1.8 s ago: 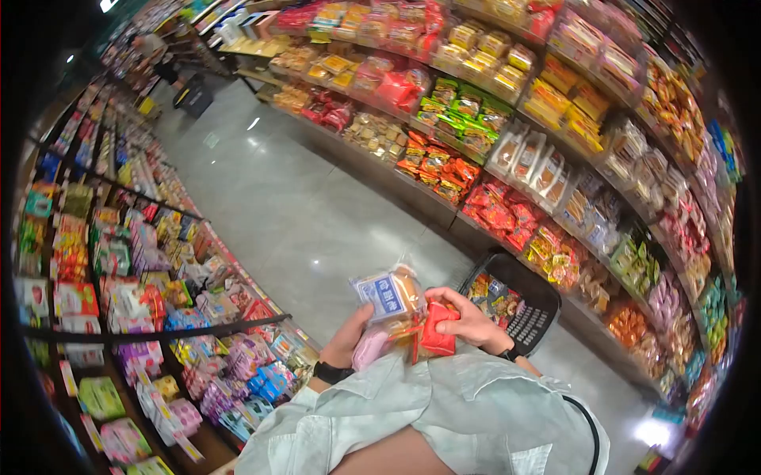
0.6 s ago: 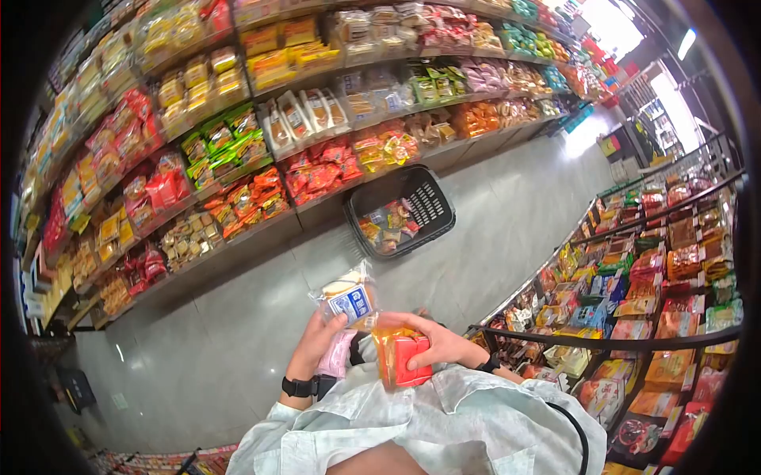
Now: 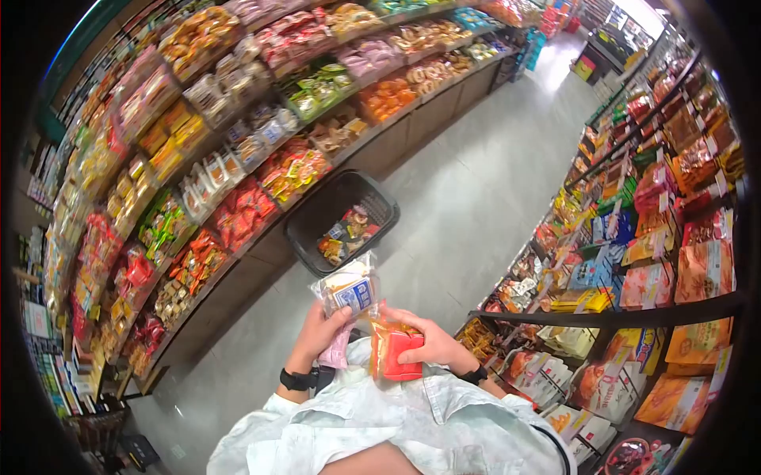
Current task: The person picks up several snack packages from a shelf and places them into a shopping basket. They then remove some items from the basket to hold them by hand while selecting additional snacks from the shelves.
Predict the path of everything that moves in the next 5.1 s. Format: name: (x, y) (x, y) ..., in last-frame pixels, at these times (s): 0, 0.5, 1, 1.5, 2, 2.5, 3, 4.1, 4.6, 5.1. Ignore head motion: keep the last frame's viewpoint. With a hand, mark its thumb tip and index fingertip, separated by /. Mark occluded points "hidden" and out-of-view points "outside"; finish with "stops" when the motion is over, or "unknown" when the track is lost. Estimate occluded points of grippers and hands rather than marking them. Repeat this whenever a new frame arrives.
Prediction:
clear cake packet with blue and white label: (351, 292) (454, 213) (494, 124) (493, 73) (478, 39) (457, 19) (457, 22) (460, 17) (484, 20) (502, 28)
red snack packet: (403, 354) (498, 283) (536, 155) (529, 86) (519, 52) (509, 30) (500, 17) (493, 11) (499, 18) (513, 33)
pink snack packet: (335, 347) (434, 258) (474, 145) (488, 84) (481, 48) (462, 27) (465, 28) (471, 24) (503, 26) (515, 35)
gold-edged clear pastry packet: (380, 346) (482, 269) (523, 145) (519, 81) (511, 48) (503, 29) (493, 16) (486, 11) (494, 19) hidden
left hand: (349, 309)/(349, 288) (450, 217)/(450, 218) (486, 123)/(489, 130) (490, 70)/(492, 78) (475, 36)/(480, 44) (455, 18)/(462, 24) (457, 20)/(460, 26) (461, 15)/(461, 21) (485, 19)/(486, 23) (503, 28)/(505, 32)
right hand: (397, 364)/(383, 312) (494, 289)/(490, 244) (536, 153)/(527, 137) (529, 86)/(517, 75) (519, 50)/(510, 48) (507, 27)/(505, 30) (499, 15)/(492, 15) (492, 11)/(485, 10) (498, 17)/(488, 17) (510, 31)/(497, 30)

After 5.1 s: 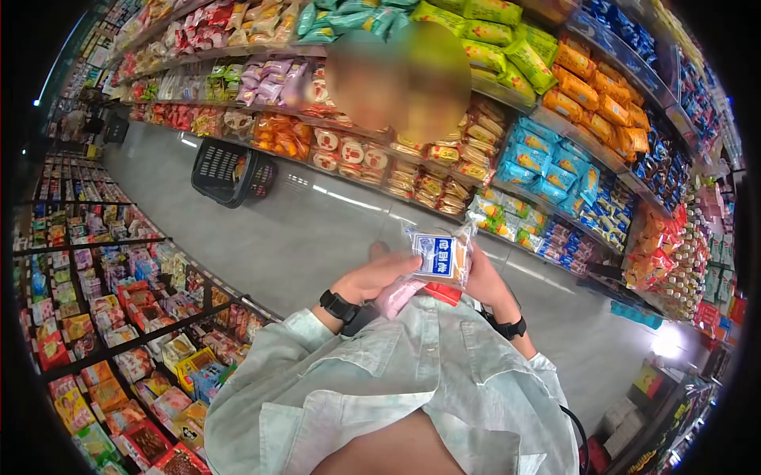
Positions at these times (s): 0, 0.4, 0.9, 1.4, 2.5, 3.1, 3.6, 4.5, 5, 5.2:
clear cake packet with blue and white label: (439, 255) (359, 262) (336, 243) (376, 202) (367, 193) (241, 252) (191, 267) (133, 231) (118, 228) (115, 217)
red snack packet: (444, 290) (354, 299) (335, 284) (374, 249) (380, 259) (272, 290) (217, 289) (150, 253) (131, 248) (125, 239)
pink snack packet: (398, 296) (326, 303) (305, 301) (342, 276) (358, 299) (273, 327) (224, 318) (152, 273) (133, 266) (125, 255)
gold-edged clear pastry packet: hidden hidden hidden (395, 244) (390, 241) (278, 278) (217, 276) (148, 242) (130, 240) (125, 231)
left hand: (418, 258)/(434, 264) (343, 269)/(368, 267) (320, 275)/(337, 248) (373, 246)/(374, 216) (381, 260)/(375, 244) (269, 293)/(267, 273) (212, 288)/(213, 276) (145, 251)/(151, 246) (126, 247)/(134, 242) (121, 237)/(128, 234)
right hand: (437, 279)/(446, 242) (351, 303)/(362, 255) (341, 252)/(340, 236) (390, 212)/(383, 200) (377, 204)/(368, 189) (245, 263)/(248, 246) (193, 273)/(198, 268) (134, 235)/(138, 233) (117, 231)/(122, 227) (112, 219)/(119, 217)

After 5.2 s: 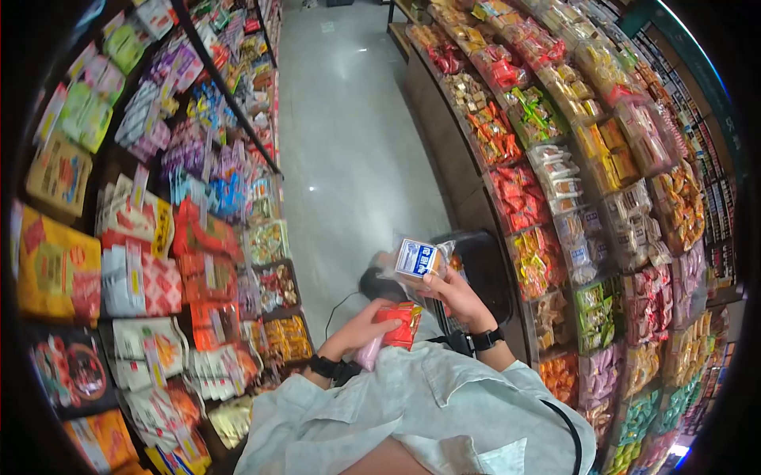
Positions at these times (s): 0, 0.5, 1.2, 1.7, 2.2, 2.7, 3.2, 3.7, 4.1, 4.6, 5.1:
clear cake packet with blue and white label: (419, 261) (415, 93) (432, 43) (458, 31) (477, 9) (491, 23) (473, 22) (464, 26) (469, 42) (437, 93) (485, 161)
red snack packet: (396, 325) (387, 204) (396, 81) (407, 51) (441, 35) (461, 30) (453, 33) (450, 36) (452, 58) (431, 100) (454, 162)
pink snack packet: (369, 350) (362, 227) (371, 85) (385, 51) (425, 32) (444, 24) (440, 24) (438, 26) (440, 42) (439, 83) (458, 138)
gold-edged clear pastry packet: (413, 317) (405, 199) (400, 86) (406, 56) (442, 39) (456, 30) (444, 29) (441, 34) (438, 52) (422, 87) (444, 144)
left hand: (399, 321)/(395, 306) (391, 195)/(383, 194) (400, 73)/(404, 84) (408, 44)/(410, 56) (444, 30)/(443, 40) (465, 26)/(465, 36) (457, 31)/(451, 36) (457, 34)/(452, 43) (458, 54)/(456, 68) (437, 96)/(430, 116) (463, 159)/(456, 182)
right hand: (426, 275)/(419, 266) (414, 126)/(412, 126) (435, 67)/(443, 69) (465, 52)/(459, 58) (474, 28)/(479, 33) (485, 41)/(487, 48) (459, 39)/(461, 45) (445, 45)/(451, 56) (446, 62)/(451, 76) (403, 111)/(401, 128) (446, 179)/(442, 203)

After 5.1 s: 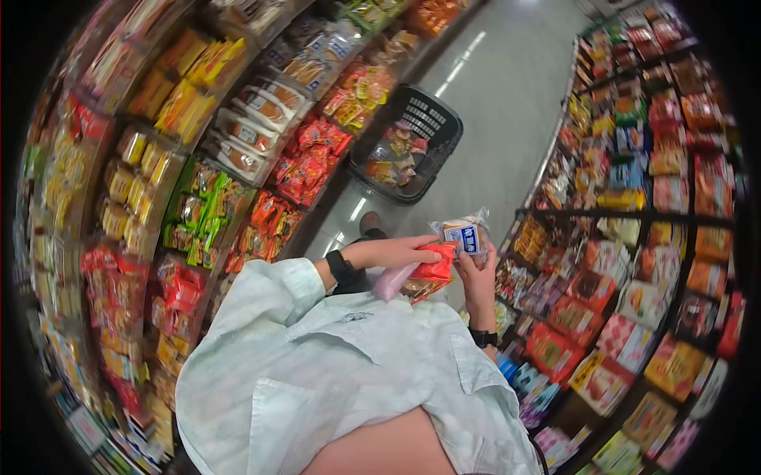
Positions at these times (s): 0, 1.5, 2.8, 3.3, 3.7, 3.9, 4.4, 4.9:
clear cake packet with blue and white label: (464, 237) (339, 145) (266, 52) (241, 81) hidden hidden hidden hidden
red snack packet: (433, 261) (330, 224) (257, 183) (254, 205) (299, 268) (323, 296) (443, 373) (447, 399)
pink snack packet: (392, 280) (339, 272) (265, 221) (254, 250) (289, 317) (302, 334) (394, 397) (405, 423)
gold-edged clear pastry packet: (424, 286) (353, 244) (276, 197) (269, 227) (309, 304) (324, 329) (420, 394) (430, 420)
left hand: (438, 257)/(437, 240) (321, 224)/(327, 218) (248, 181)/(255, 185) (241, 201)/(258, 198) (295, 278)/(305, 266) (318, 307)/(324, 290) (431, 388)/(431, 370) (441, 417)/(440, 399)
right hand: (462, 253)/(478, 237) (367, 130)/(371, 134) (300, 71)/(300, 62) (264, 208)/(264, 188) (305, 277)/(306, 257) (324, 298)/(325, 282) (455, 372)/(455, 360) (451, 402)/(453, 388)

